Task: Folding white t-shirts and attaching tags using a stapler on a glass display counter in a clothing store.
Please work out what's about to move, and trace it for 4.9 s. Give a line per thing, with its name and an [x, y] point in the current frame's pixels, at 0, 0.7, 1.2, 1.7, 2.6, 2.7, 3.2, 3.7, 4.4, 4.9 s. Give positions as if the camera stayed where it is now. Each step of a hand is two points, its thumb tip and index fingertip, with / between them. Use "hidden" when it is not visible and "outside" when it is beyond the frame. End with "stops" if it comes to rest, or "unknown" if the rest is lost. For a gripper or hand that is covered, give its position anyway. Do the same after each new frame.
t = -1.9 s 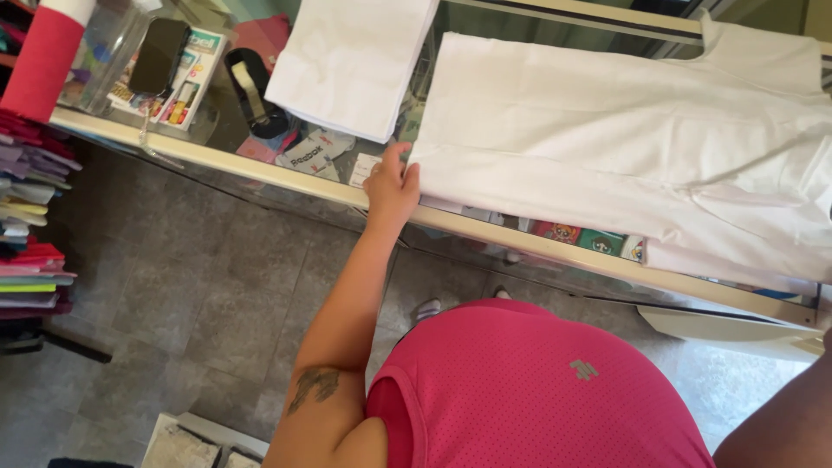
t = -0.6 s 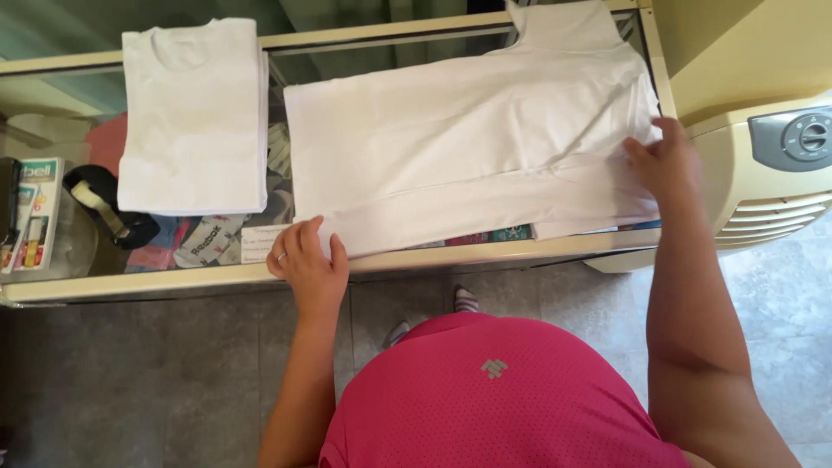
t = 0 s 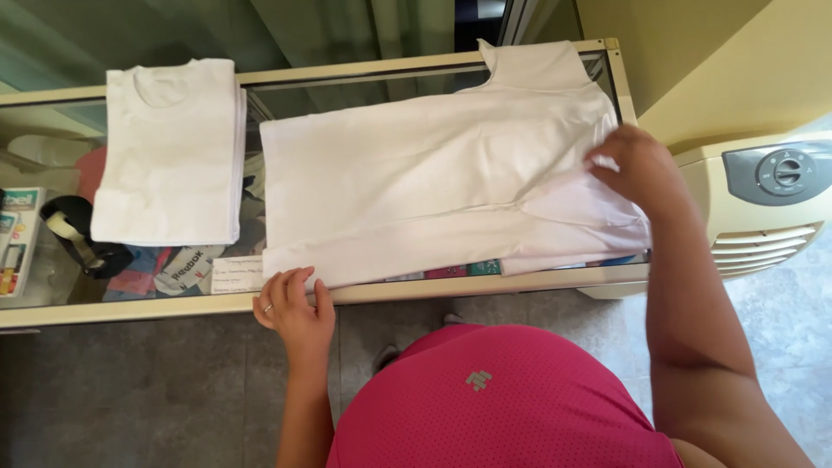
white t-shirt: [445, 179] [446, 171] [440, 175] [428, 188] [434, 196] [435, 197] [430, 205] [433, 205] [435, 202] [440, 203]
left hand: [317, 283]/[313, 276] [329, 263]/[313, 231] [314, 241]/[303, 229] [275, 136]/[279, 123] [269, 201]/[273, 190] [270, 198]/[277, 190] [268, 200]/[271, 194] [260, 204]/[268, 203] [353, 219]/[351, 213] [513, 231]/[517, 233]
right hand: [588, 169]/[584, 161] [579, 209]/[597, 177] [536, 190]/[540, 169] [531, 23]/[558, 45] [616, 214]/[612, 185] [598, 221]/[596, 193] [616, 220]/[607, 199] [554, 223]/[543, 213] [597, 176]/[602, 166] [602, 120]/[615, 114]

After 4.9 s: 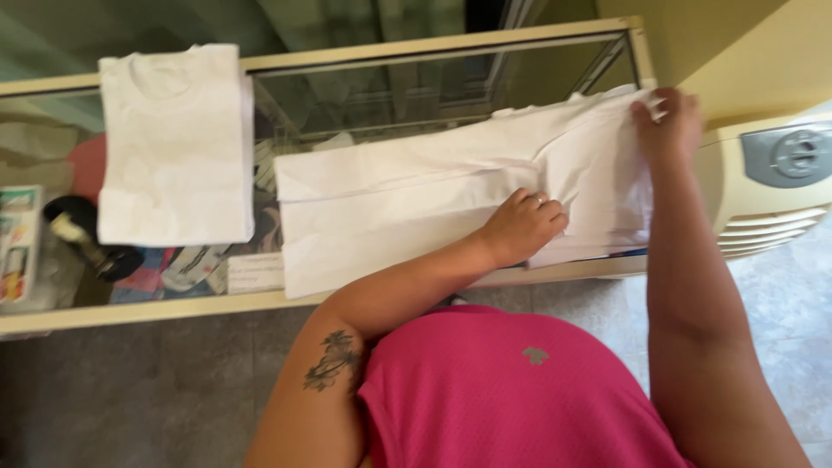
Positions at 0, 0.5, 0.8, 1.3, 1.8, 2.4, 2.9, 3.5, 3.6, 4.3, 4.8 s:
white t-shirt: [468, 192] [492, 190] [474, 189] [451, 192] [437, 202] [453, 199] [519, 180] [602, 173] [596, 178] [589, 190] [586, 184]
left hand: [549, 222]/[553, 224] [390, 192]/[390, 194] [308, 197]/[301, 190] [294, 195]/[290, 190] [290, 211]/[291, 205] [287, 159]/[298, 159] [460, 79]/[476, 82] [698, 56]/[664, 93] [673, 89]/[653, 96] [621, 117]/[628, 92] [580, 159]/[576, 157]
right hand: [641, 103]/[655, 97] [557, 209]/[569, 177] [428, 256]/[419, 239] [311, 237]/[309, 229] [298, 291]/[302, 269] [274, 286]/[278, 274] [513, 236]/[480, 227] [731, 217]/[708, 203] [705, 212]/[689, 204] [668, 228]/[683, 228] [667, 226]/[681, 228]

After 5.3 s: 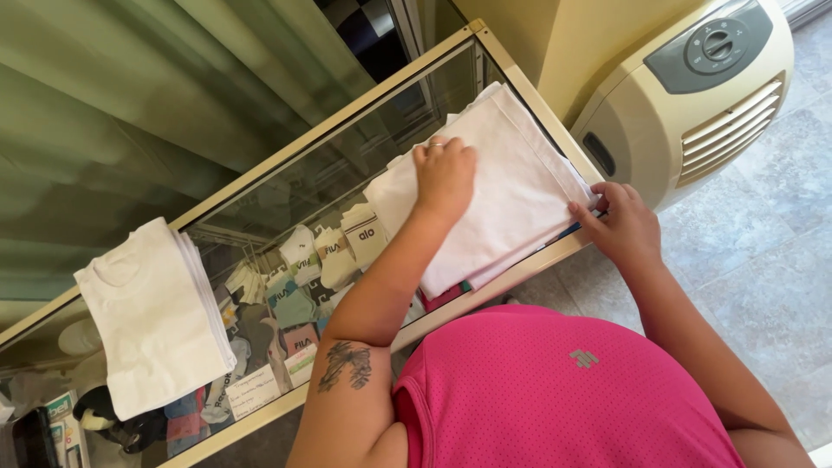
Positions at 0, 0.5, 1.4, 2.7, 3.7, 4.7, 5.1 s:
white t-shirt: [484, 192] [488, 192] [475, 193] [409, 123] [114, 340] [149, 316] [161, 313]
left hand: [474, 165]/[473, 169] [469, 172]/[473, 177] [409, 287]/[444, 257] [228, 186]/[237, 169] [133, 423]/[139, 403] [115, 460]/[79, 447] [112, 405]/[113, 411]
right hand: [573, 202]/[593, 193] [573, 202]/[594, 193] [548, 236]/[555, 206] [551, 26]/[556, 16] [5, 292]/outside [200, 311]/[212, 312] [181, 285]/[193, 281]

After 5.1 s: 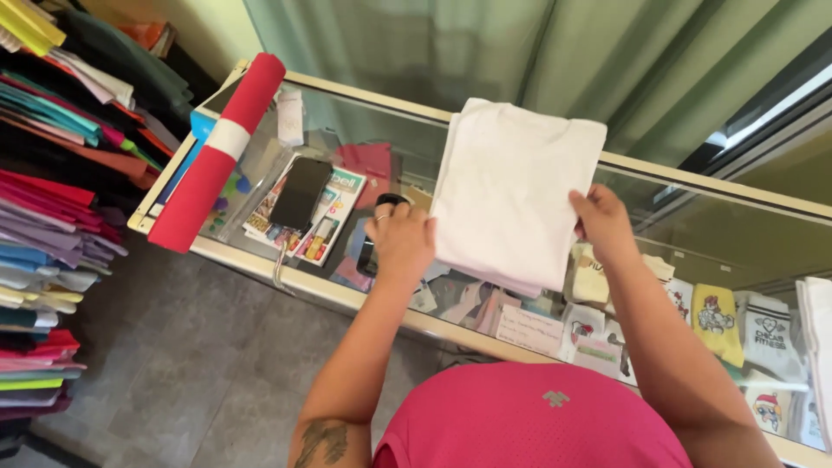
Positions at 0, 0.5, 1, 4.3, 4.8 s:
white t-shirt: [819, 338] [819, 338] [819, 338] outside outside
left hand: [433, 222]/[421, 225] [442, 229]/[432, 231] [482, 117]/[467, 116] outside outside
right hand: [574, 193]/[574, 198] [584, 150]/[597, 152] [594, 139]/[600, 149] outside outside

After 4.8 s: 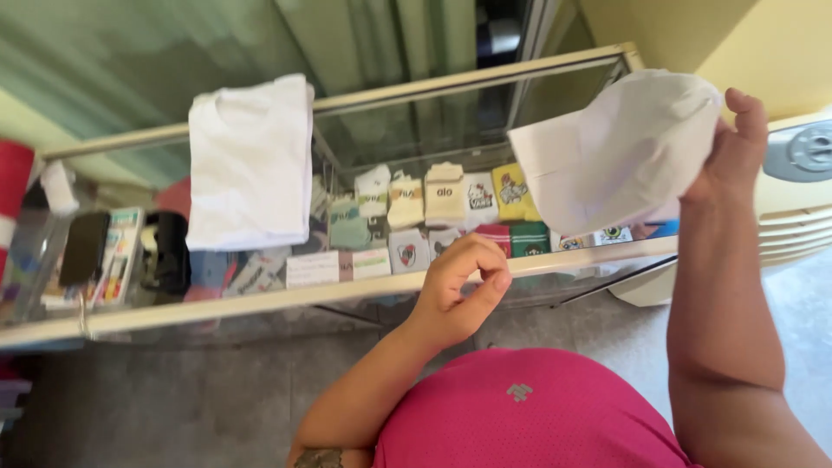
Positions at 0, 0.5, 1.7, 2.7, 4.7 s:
white t-shirt: [618, 156] [602, 340] [507, 351] [475, 315] [486, 156]
left hand: [504, 272]/[497, 286] [454, 272]/[474, 236] [280, 381]/[298, 384] [204, 402]/[230, 396] [299, 135]/[294, 132]
right hand: [730, 96]/[687, 94] [789, 420]/[779, 419] [511, 445]/[500, 419] [444, 405]/[475, 406] unknown

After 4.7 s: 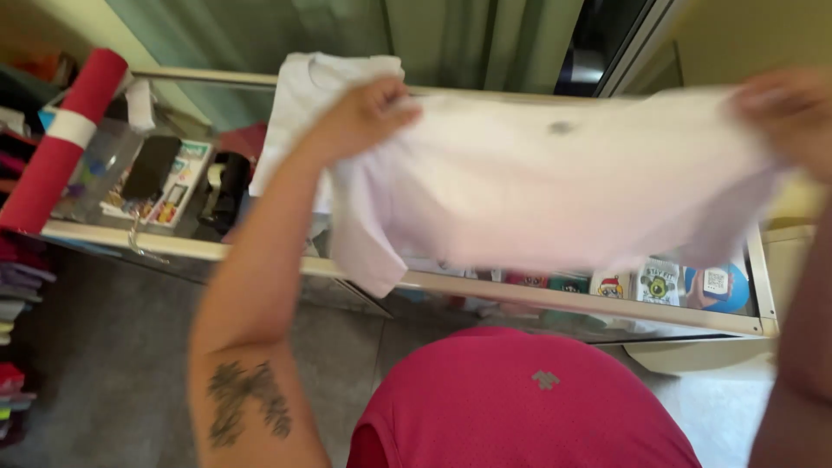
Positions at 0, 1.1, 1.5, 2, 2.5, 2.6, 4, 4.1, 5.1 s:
white t-shirt: [553, 182] [528, 247] [546, 242] stops
black tape dispenser: [224, 190] [224, 190] [224, 190] [207, 197] [204, 198] [204, 197] [198, 195] [196, 194] [204, 198]
left hand: [412, 119]/[405, 114] [464, 241]/[459, 238] [264, 253]/[262, 256] [231, 231]/[182, 210] [230, 229]/[179, 189] [231, 230]/[178, 191] [220, 215]/[176, 183] [221, 215]/[175, 183] [229, 215]/[185, 186]

